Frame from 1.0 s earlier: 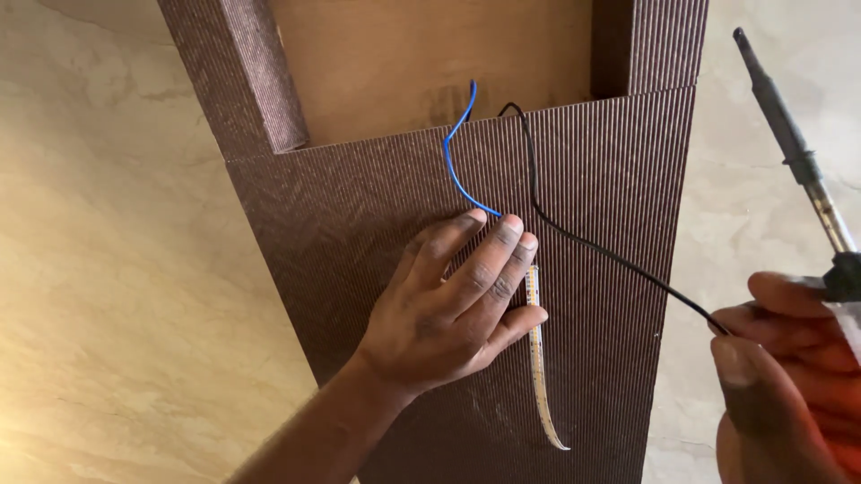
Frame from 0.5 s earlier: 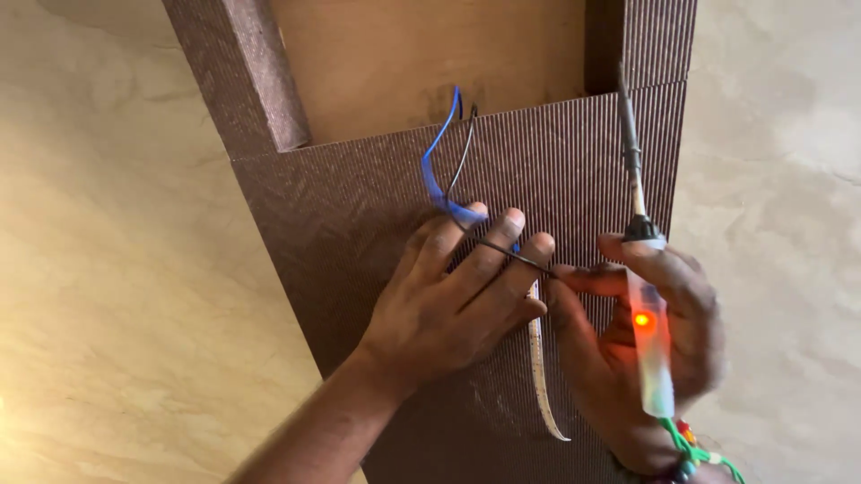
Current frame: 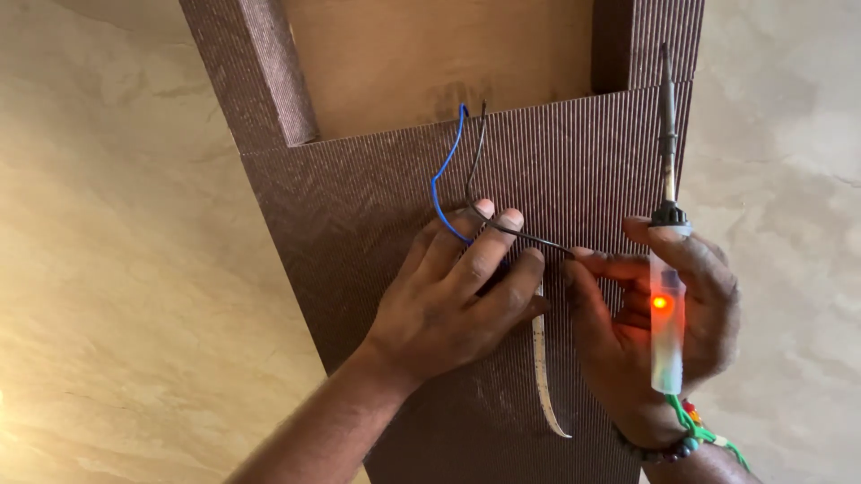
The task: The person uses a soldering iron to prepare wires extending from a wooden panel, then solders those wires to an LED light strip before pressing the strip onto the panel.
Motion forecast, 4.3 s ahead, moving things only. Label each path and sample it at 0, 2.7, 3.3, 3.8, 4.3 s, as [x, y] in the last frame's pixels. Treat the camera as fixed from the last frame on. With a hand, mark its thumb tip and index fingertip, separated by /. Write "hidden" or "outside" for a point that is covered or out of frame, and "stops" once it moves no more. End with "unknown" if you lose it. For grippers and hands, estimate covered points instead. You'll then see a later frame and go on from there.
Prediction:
soldering iron with red light: [669, 226] [716, 401] [709, 390] [701, 377] [706, 382]
black wire: [479, 215] [507, 221] [504, 224] stops
blue wire: [435, 184] [479, 192] stops
left hand: [542, 299]/[533, 256] [556, 329]/[575, 265] [560, 330]/[577, 262] [559, 334]/[576, 262] [564, 339]/[580, 269]
right hand: [577, 266]/[670, 234] [828, 476]/[839, 464] unknown

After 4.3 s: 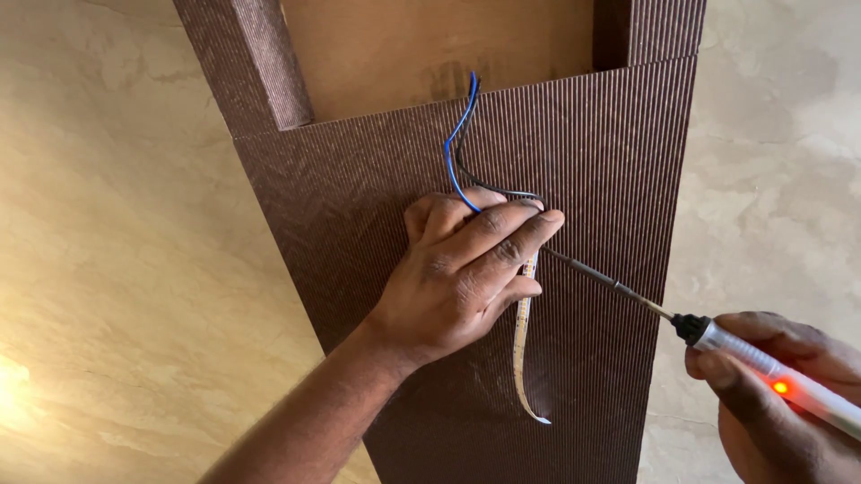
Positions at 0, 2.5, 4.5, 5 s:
black wire: [478, 183] [488, 184] [492, 183] [496, 178]
right hand: [713, 354]/[721, 331] [753, 376]/[755, 352] unknown

